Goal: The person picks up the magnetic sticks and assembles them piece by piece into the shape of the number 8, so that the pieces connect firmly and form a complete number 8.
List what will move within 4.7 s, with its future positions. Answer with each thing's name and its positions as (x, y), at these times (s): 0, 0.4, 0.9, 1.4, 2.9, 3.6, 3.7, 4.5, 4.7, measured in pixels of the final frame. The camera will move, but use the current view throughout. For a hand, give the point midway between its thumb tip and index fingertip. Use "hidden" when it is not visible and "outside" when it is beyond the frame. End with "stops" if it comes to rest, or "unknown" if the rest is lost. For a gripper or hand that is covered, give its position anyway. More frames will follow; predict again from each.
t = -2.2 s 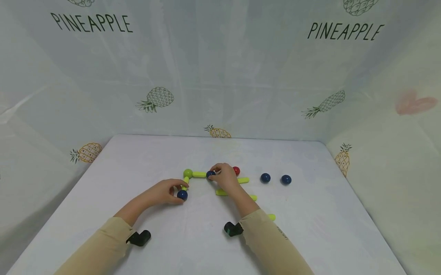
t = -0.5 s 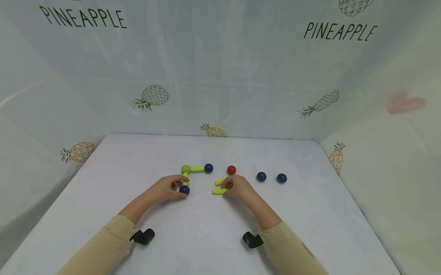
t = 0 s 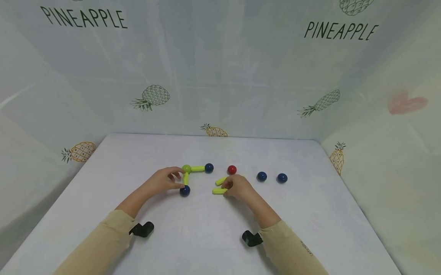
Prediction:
lime green magnetic stick: (219, 192) (219, 191) (215, 188) (209, 187) (200, 190) stops
left hand: (184, 181) (184, 178) (185, 173) (186, 169) stops
right hand: (223, 194) (224, 193) (219, 190) (213, 189) (204, 191) (202, 191) (202, 191) (214, 182) (218, 179)

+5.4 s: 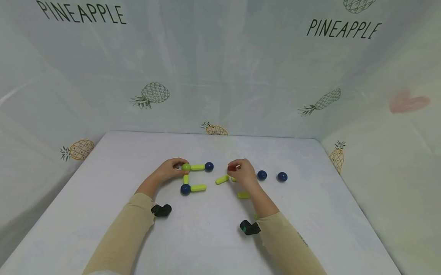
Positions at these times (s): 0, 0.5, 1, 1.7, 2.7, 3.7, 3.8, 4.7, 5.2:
red magnetic ball: (232, 168) (232, 168) (232, 167) (230, 164) (216, 174) (211, 181) (211, 182) (211, 186) (211, 187)
right hand: (229, 171) (230, 171) (229, 170) (228, 167) (213, 176) (209, 184) (209, 185) (208, 190) (211, 188)

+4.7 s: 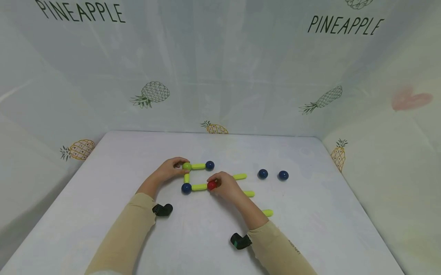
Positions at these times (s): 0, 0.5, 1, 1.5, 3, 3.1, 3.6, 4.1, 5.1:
lime green magnetic stick: hidden hidden (223, 177) (223, 177) (221, 177) (221, 176) (215, 172) (214, 169) (212, 173)
right hand: (209, 189) (212, 187) (220, 181) (221, 180) (220, 180) (219, 178) (214, 173) (213, 167) (212, 171)

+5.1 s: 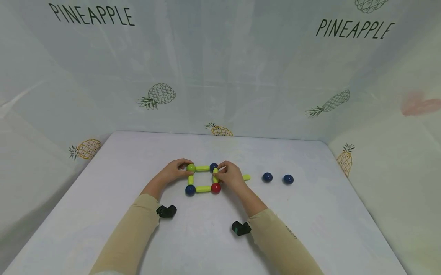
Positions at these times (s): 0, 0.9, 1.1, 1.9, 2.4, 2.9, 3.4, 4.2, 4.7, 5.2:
assembly of magnetic sticks with green and blue balls: (192, 170) (191, 170) (191, 170) (191, 170) (192, 170) (193, 170) (194, 169) (202, 166) stops
lime green magnetic stick: (203, 189) (203, 189) (203, 189) (203, 189) (203, 189) (205, 189) (206, 188) (216, 183) stops
red magnetic ball: (216, 188) (216, 188) (216, 188) (216, 188) (216, 188) (217, 187) (219, 187) (228, 181) stops
lime green magnetic stick: (216, 176) (215, 177) (215, 177) (215, 177) (215, 177) (216, 177) (218, 176) (226, 171) stops
lime green magnetic stick: (247, 198) (247, 198) (247, 198) (247, 198) (247, 198) (249, 197) (247, 198) (228, 194) (220, 197) (214, 200)
right hand: (216, 174) (217, 177) (220, 177) (237, 185) (243, 195) (248, 201) (246, 202) (227, 198) (218, 198) (212, 201)

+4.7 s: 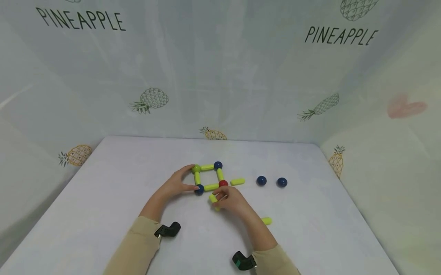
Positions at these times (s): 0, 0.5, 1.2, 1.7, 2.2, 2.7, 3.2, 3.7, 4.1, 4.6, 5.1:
lime green magnetic stick: (214, 202) (208, 205) (203, 203) (201, 202) (200, 202) stops
left hand: (196, 178) (198, 179) (198, 185) stops
right hand: (213, 203) (206, 205) (201, 204) (200, 202) (202, 201) (218, 195) (235, 190) (248, 185) (257, 182) (260, 182) (261, 183)

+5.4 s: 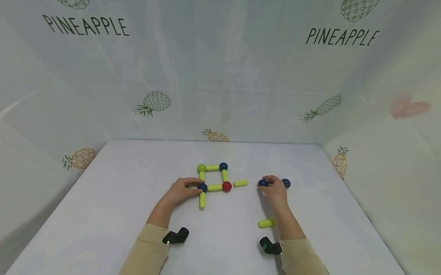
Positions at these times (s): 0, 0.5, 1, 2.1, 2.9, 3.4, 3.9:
dark blue magnetic ball: (263, 183) (255, 186) (244, 190) (218, 203) (208, 209) (206, 212) (205, 212)
right hand: (263, 185) (255, 187) (243, 191) (217, 205) (206, 212) (204, 215) (204, 216)

